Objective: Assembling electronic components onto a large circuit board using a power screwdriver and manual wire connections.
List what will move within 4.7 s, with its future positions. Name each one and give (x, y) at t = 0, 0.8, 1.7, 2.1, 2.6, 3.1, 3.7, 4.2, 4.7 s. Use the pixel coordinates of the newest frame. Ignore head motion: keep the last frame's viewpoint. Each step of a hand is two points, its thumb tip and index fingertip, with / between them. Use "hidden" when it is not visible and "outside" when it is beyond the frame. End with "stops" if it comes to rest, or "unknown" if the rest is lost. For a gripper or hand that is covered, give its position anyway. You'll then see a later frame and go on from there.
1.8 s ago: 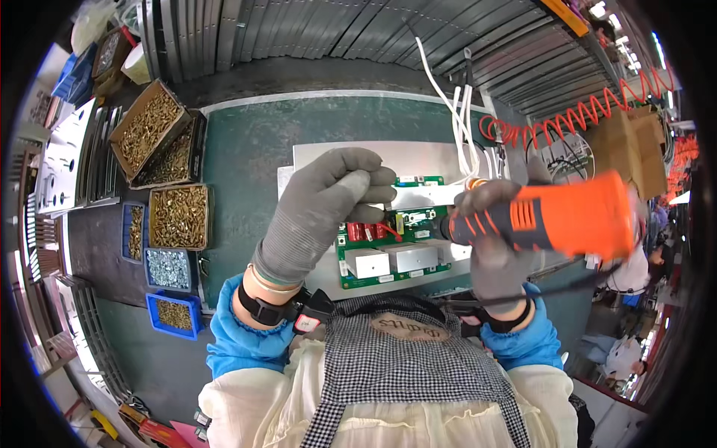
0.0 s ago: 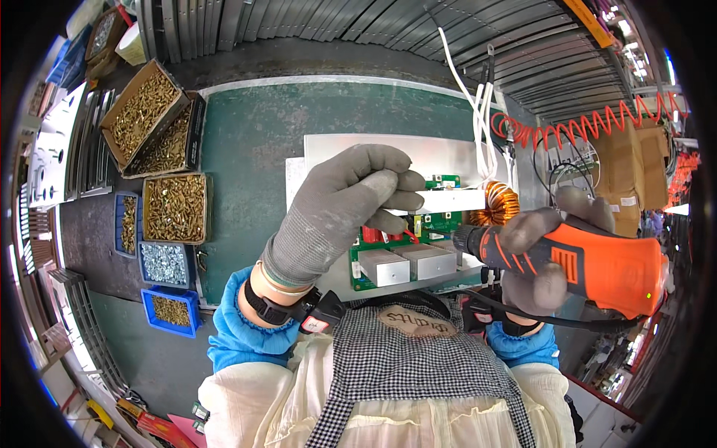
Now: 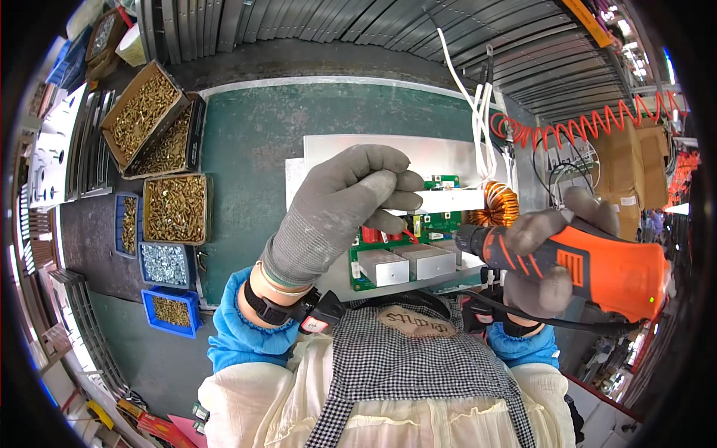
orange power screwdriver: (566, 263) (586, 269) (567, 262) (565, 268) (558, 280) (556, 272) (568, 272) (559, 273) (571, 269)
left hand: (385, 176)/(400, 164) (326, 193)/(333, 177) (328, 197)/(334, 186) (322, 193)/(330, 185) (319, 190)/(327, 181) stops
right hand: (553, 280)/(589, 185) (587, 284)/(613, 217) (557, 281)/(592, 208) (555, 289)/(590, 216) (533, 306)/(596, 225) (545, 283)/(591, 206) (563, 300)/(602, 217) (547, 296)/(593, 222) (566, 296)/(608, 203)

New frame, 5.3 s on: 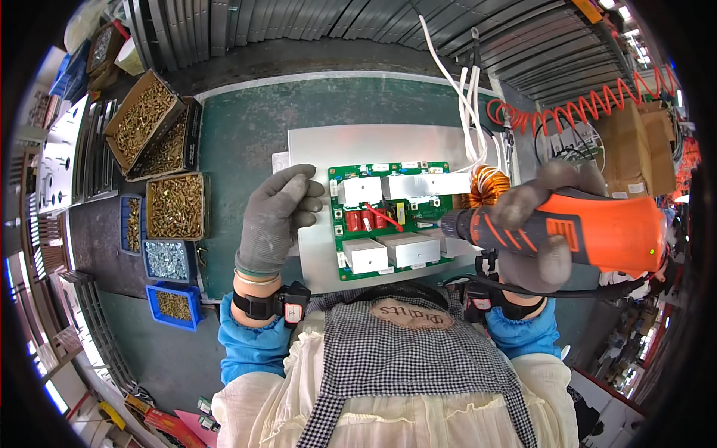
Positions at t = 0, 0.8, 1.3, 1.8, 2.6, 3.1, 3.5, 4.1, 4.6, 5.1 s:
orange power screwdriver: (557, 230) (546, 186) (586, 221) (591, 238) (595, 278) (587, 313) (579, 309) (574, 267) (577, 261) (563, 266)
left hand: (299, 179)/(309, 173) (294, 178)/(306, 173) (296, 178)/(306, 172) (286, 205)/(297, 183) (262, 263)/(271, 254) (243, 249)/(239, 235) (307, 289)/(312, 271) (424, 245)/(426, 249) (424, 243)/(425, 242) (423, 238)/(427, 238)
right hand: (551, 252)/(586, 157) (568, 173)/(555, 137) (623, 221)/(615, 174) (627, 251)/(634, 178) (629, 298)/(626, 251) (596, 324)/(596, 277) (573, 317)/(610, 266) (562, 273)/(594, 222) (563, 262)/(597, 217) (524, 299)/(534, 237)

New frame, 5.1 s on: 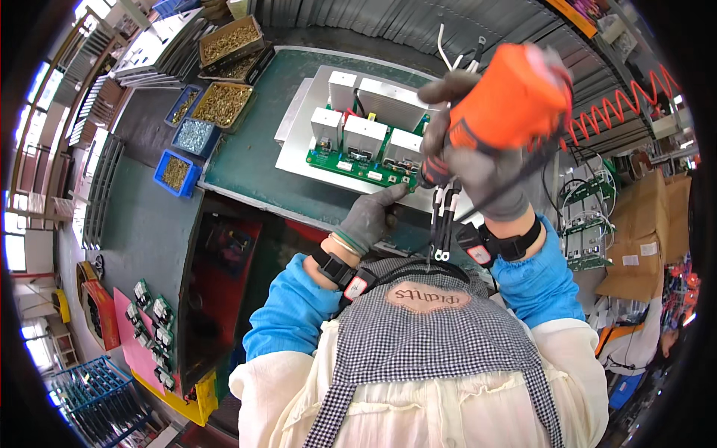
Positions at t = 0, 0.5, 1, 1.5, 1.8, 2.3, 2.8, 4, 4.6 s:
orange power screwdriver: (487, 121) (487, 117) (496, 116) (556, 151) (571, 165) (584, 225) (592, 241) (579, 225) (573, 227)
left hand: (398, 186)/(403, 191) (397, 188)/(401, 189) (394, 205)/(396, 214) (413, 206)/(411, 177) (397, 212)/(396, 202) (250, 160)/(254, 160) (234, 155)/(244, 147) (171, 171)/(170, 171) (195, 135)/(201, 140)
right hand: (444, 148)/(442, 79) (462, 139)/(458, 67) (472, 134)/(470, 65) (550, 153)/(545, 96) (622, 193)/(576, 116) (631, 261)/(600, 179) (642, 225)/(607, 115) (612, 234)/(630, 164) (619, 248)/(627, 160)

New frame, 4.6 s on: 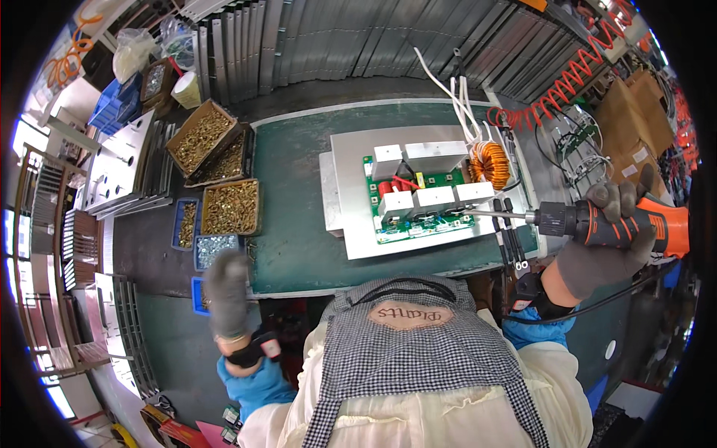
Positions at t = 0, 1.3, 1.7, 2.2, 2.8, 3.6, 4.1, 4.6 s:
orange power screwdriver: (618, 225) (591, 217) (570, 210) (555, 178) (557, 175) (534, 150) (538, 167) (526, 155)
left hand: (243, 259)/(246, 260) (320, 187)/(328, 180) (316, 195)/(325, 189) (328, 187)/(338, 193) (330, 191)/(337, 194) (318, 230)/(322, 220) (410, 267)/(407, 248) (463, 235)/(452, 223)
right hand: (647, 234)/(637, 164) (575, 213)/(602, 169) (541, 206)/(545, 194) (517, 190)/(532, 148) (519, 192)/(532, 141) (507, 186)/(499, 137) (547, 161)/(526, 124) (508, 162)/(510, 140)

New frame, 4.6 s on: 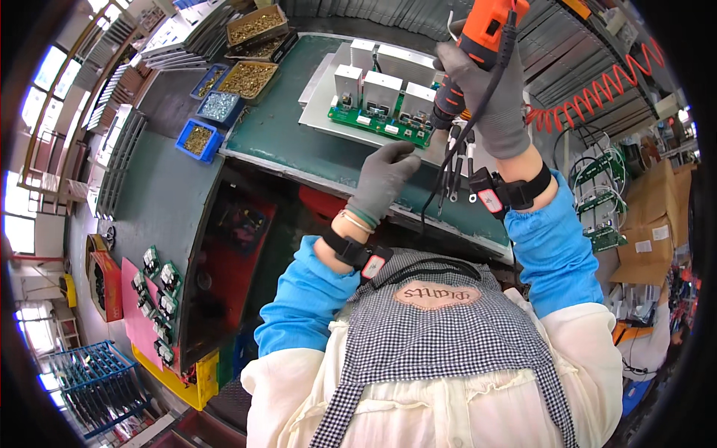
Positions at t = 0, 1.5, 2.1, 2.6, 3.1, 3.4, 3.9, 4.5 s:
orange power screwdriver: (473, 54) (616, 158) (639, 332) (621, 349) (614, 368) (604, 400) (544, 387) (519, 390)
left hand: (415, 155)/(413, 146) (416, 149)/(422, 141) (367, 90)/(371, 84) (236, 64)/(237, 66) (509, 140)/(512, 148) (563, 243)/(557, 244) (564, 291)/(560, 289) (558, 308)/(557, 305)
right hand: (447, 50)/(455, 34) (594, 142)/(615, 124) (634, 326)/(655, 308) (620, 344)/(639, 320) (611, 390)/(618, 365) (607, 401)/(612, 387) (543, 381)/(553, 386) (514, 385)/(522, 383)

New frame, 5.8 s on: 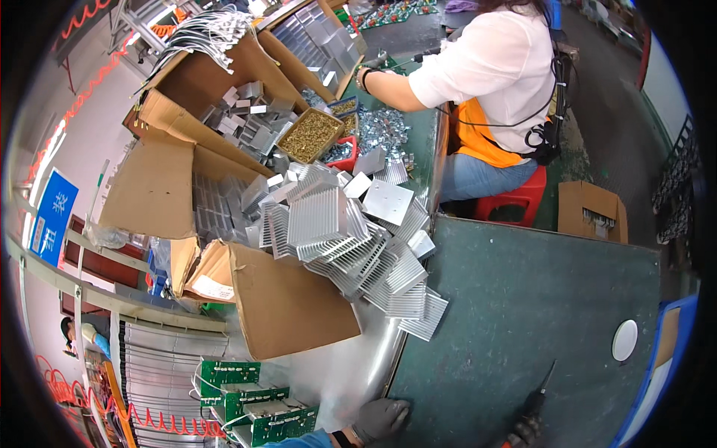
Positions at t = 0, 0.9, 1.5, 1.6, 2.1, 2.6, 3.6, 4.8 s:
orange power screwdriver: (524, 426) (511, 430) outside outside outside hidden outside outside
small brass screw: hidden hidden (405, 409) (402, 414) (386, 435) hidden hidden hidden
left hand: (406, 412)/(407, 404) (408, 395)/(407, 390) (394, 406)/(409, 397) (387, 411)/(403, 402) (358, 433)/(388, 421) (402, 423)/(411, 409) (376, 438)/(407, 427) (557, 336)/(558, 318)
right hand: (507, 447)/(511, 435) (506, 434)/(508, 423) outside/(547, 442) outside outside unknown

